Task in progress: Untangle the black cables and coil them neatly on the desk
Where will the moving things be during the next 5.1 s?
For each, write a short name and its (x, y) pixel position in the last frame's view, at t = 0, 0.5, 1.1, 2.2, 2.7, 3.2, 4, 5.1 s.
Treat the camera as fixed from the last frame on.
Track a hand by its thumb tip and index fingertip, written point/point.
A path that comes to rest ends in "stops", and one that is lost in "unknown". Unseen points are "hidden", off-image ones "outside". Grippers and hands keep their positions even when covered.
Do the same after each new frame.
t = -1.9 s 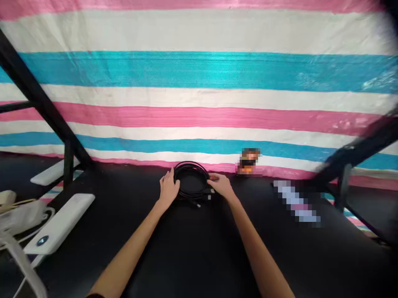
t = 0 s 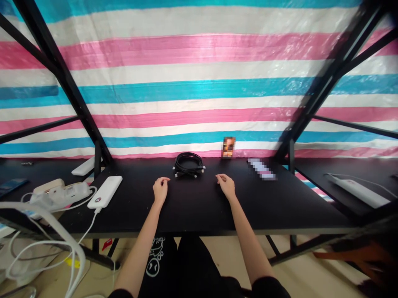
black cable: (189, 162) (189, 162) (189, 162) (190, 162) (177, 165) (152, 166) (147, 164) (153, 157)
black cable: (189, 165) (189, 165) (189, 165) (190, 164) (177, 167) (152, 169) (147, 167) hidden
black cable: (189, 166) (189, 166) (189, 166) (190, 165) (177, 168) (152, 169) (146, 167) hidden
left hand: (169, 178)/(168, 177) (168, 177)/(168, 177) (168, 177)/(167, 177) (193, 178)/(191, 168) (180, 179)/(177, 172) (157, 176)/(155, 172) (153, 176)/(151, 171) (143, 165)/(144, 168)
right hand: (216, 175)/(217, 178) (215, 175)/(217, 179) (215, 176)/(216, 179) (213, 174)/(213, 179) (210, 167)/(211, 173) (210, 169)/(211, 175) (209, 190)/(211, 198) (209, 189)/(200, 196)

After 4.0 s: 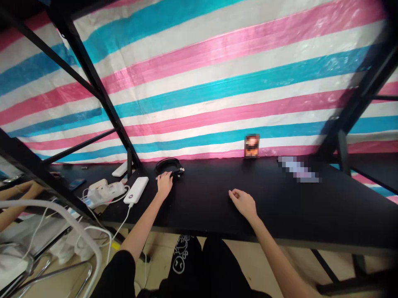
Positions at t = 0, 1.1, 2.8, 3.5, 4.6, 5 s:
black cable: (169, 166) (172, 159) (224, 228) (220, 251) (259, 174) (244, 155)
left hand: (175, 177)/(172, 173) (164, 166)/(165, 168) (131, 194)/(138, 207) (133, 228)/(147, 231) (196, 179)/(191, 161) (205, 169)/(200, 155)
right hand: (231, 192)/(234, 201) (230, 190)/(222, 198) outside/(396, 261) (263, 239)/(257, 236) unknown

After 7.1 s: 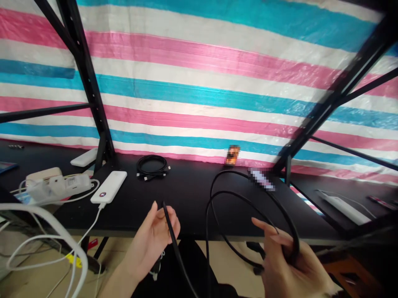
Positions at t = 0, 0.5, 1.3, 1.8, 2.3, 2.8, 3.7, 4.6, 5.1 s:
black cable: (233, 215) (215, 219) (220, 200) (214, 202) (215, 209) (213, 205) (207, 242) (197, 159) (196, 183)
left hand: (161, 202)/(170, 214) (153, 207)/(157, 215) (142, 197)/(152, 203) (180, 215)/(187, 225) (175, 211)/(185, 215) (233, 246)/(230, 252) (185, 209)/(180, 224) (188, 161)/(187, 172) (189, 168)/(188, 171)
right hand: (264, 225)/(268, 239) (239, 218)/(241, 216) (289, 227)/(293, 228) (258, 215)/(246, 201) (244, 211)/(236, 197) (217, 226)/(212, 205) (217, 251)/(215, 231) (207, 162)/(210, 173) (202, 171)/(201, 174)

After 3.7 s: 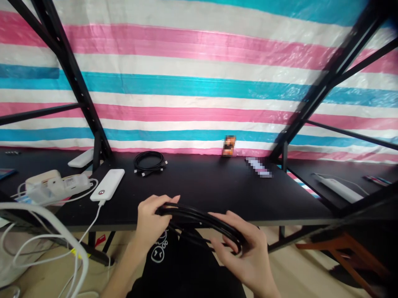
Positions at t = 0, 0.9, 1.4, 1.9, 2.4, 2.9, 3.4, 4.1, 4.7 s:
black cable: (199, 227) (192, 152) (193, 175) (194, 176) (188, 168) (198, 158) (193, 158) (194, 174) (191, 179)
left hand: (178, 199)/(174, 213) (183, 154)/(182, 165) (185, 161)/(185, 164) (185, 161)/(187, 163) (179, 155)/(180, 159) (194, 166)/(193, 170) (185, 162)/(185, 164) (182, 173)/(184, 171) (185, 165)/(182, 171)
right hand: (208, 234)/(206, 217) (202, 154)/(206, 164) (198, 163)/(197, 166) (198, 164)/(197, 166) (197, 162)/(201, 169) (209, 157)/(214, 166) (199, 160)/(207, 170) (203, 161)/(204, 160) (200, 163)/(198, 163)

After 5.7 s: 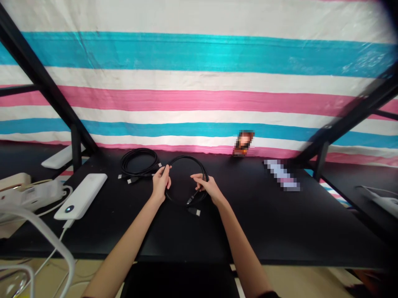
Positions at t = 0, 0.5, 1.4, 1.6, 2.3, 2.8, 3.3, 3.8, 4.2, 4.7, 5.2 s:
black cable: (185, 180) (185, 169) (192, 183) (193, 182) (199, 172) (195, 172) (196, 173) (197, 166) stops
left hand: (170, 164)/(172, 168) (177, 166)/(174, 172) (179, 171)/(179, 173) (182, 173)/(180, 174) (190, 180)/(190, 182) (185, 177)/(184, 176) (194, 190)/(196, 178) (198, 180)/(199, 171) (169, 166)/(167, 156) (153, 167)/(149, 167) (147, 167)/(146, 168)
right hand: (193, 177)/(191, 177) (200, 167)/(197, 173) (208, 164)/(210, 177) (210, 163)/(214, 175) (213, 162)/(215, 172) (207, 177)/(209, 170) (213, 172)/(216, 166) (215, 171)/(216, 166) (215, 170)/(215, 166) (213, 170)/(212, 167) (212, 171)/(210, 169)

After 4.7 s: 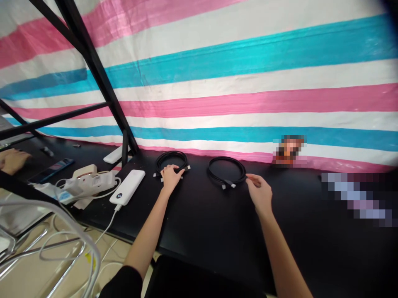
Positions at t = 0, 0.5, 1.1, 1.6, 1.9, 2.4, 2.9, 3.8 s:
black cable: (172, 163) (171, 164) (161, 157) (178, 158) (206, 185) (204, 190) (199, 179) (214, 195)
left hand: (183, 169)/(179, 169) (178, 169)/(176, 170) (159, 159)/(162, 163) (171, 166)/(174, 169) (202, 181)/(202, 181) (202, 177)/(201, 175) (196, 171)/(189, 157) (199, 176)/(201, 175)
right hand: (247, 179)/(246, 176) (246, 180)/(244, 177) (241, 180)/(238, 178) (231, 176)/(227, 175) (233, 177)/(228, 176) (230, 179)/(231, 192) (223, 183)/(222, 169) (226, 180)/(225, 174)

